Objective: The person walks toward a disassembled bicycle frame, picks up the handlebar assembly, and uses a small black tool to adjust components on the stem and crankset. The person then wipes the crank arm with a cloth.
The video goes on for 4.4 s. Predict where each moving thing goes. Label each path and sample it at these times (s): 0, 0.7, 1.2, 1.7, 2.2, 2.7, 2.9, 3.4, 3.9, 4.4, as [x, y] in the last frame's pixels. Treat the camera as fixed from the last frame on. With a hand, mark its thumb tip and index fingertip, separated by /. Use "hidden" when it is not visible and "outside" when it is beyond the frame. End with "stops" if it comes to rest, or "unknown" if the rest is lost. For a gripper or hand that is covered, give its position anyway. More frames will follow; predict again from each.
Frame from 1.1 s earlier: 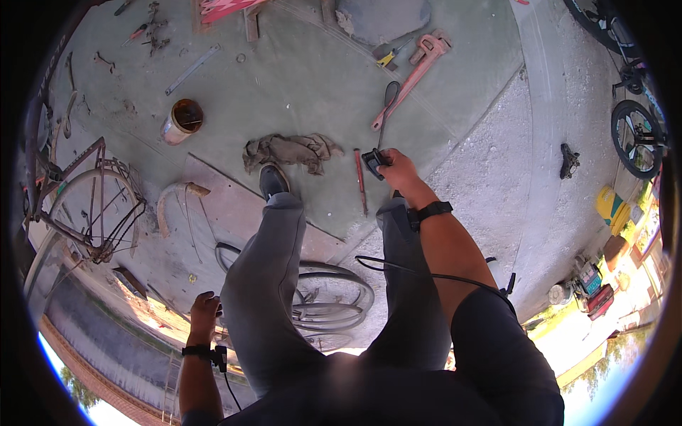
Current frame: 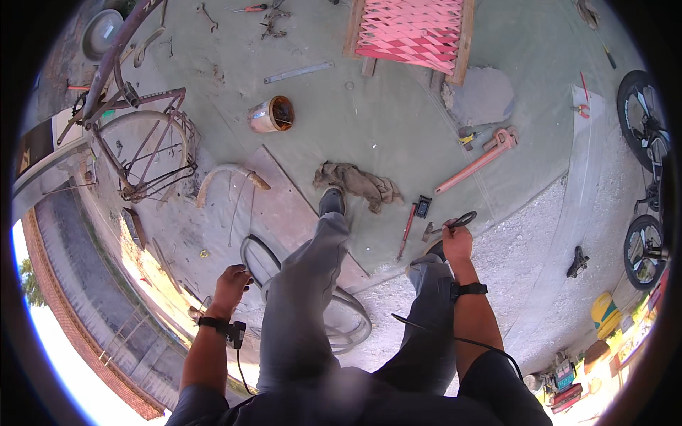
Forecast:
metal hammer with loop handle: [443, 227] [109, 257] [66, 203] [180, 284] [275, 274] [273, 249] [245, 259] [102, 307] hidden hidden
dirty brown cloth: [358, 183] [358, 183] [358, 183] [358, 183] [358, 183] [345, 180] [289, 219] [115, 322] [87, 391] hidden
left hand: [247, 273]/[246, 268] [118, 307]/[151, 316] [98, 291]/[115, 246] [225, 329]/[230, 302] [306, 300]/[309, 286] [304, 282]/[305, 268] [277, 295]/[279, 276] [154, 377]/[138, 351] unknown
right hand: [444, 225]/[447, 226] [170, 277]/[147, 264] [167, 106]/[122, 63] [310, 215]/[290, 175] [370, 198]/[375, 176] [357, 181]/[364, 178] [295, 209]/[298, 209] [114, 331]/[116, 310] unknown

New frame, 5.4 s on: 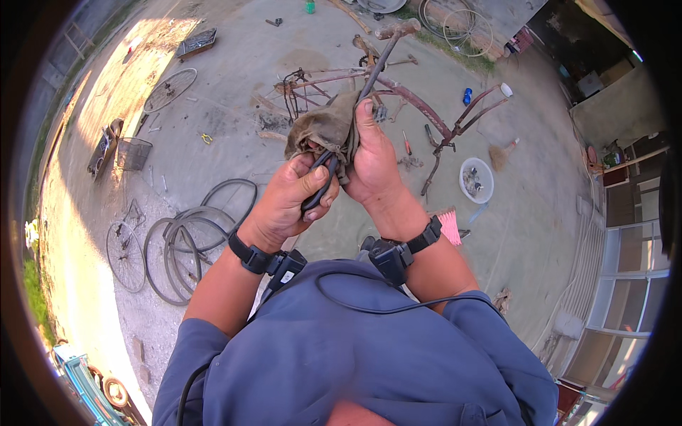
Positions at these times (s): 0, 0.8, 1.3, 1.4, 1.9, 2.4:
metal hammer with loop handle: [360, 104] [373, 90] [383, 89] [387, 93] [396, 151] [427, 147]
dirty brown cloth: [323, 130] [325, 127] [344, 120] [350, 126] [383, 199] [334, 217]
left hand: [324, 168]/[337, 166] [297, 140]/[306, 136] [356, 144]/[339, 114] [362, 150]/[346, 114] [382, 193]/[384, 184] [322, 216]/[316, 203]
right hand: [376, 99]/[338, 108] [372, 98]/[354, 94] [354, 129]/[344, 113] [355, 133]/[347, 117] [457, 86]/[437, 98] [500, 113]/[478, 114]

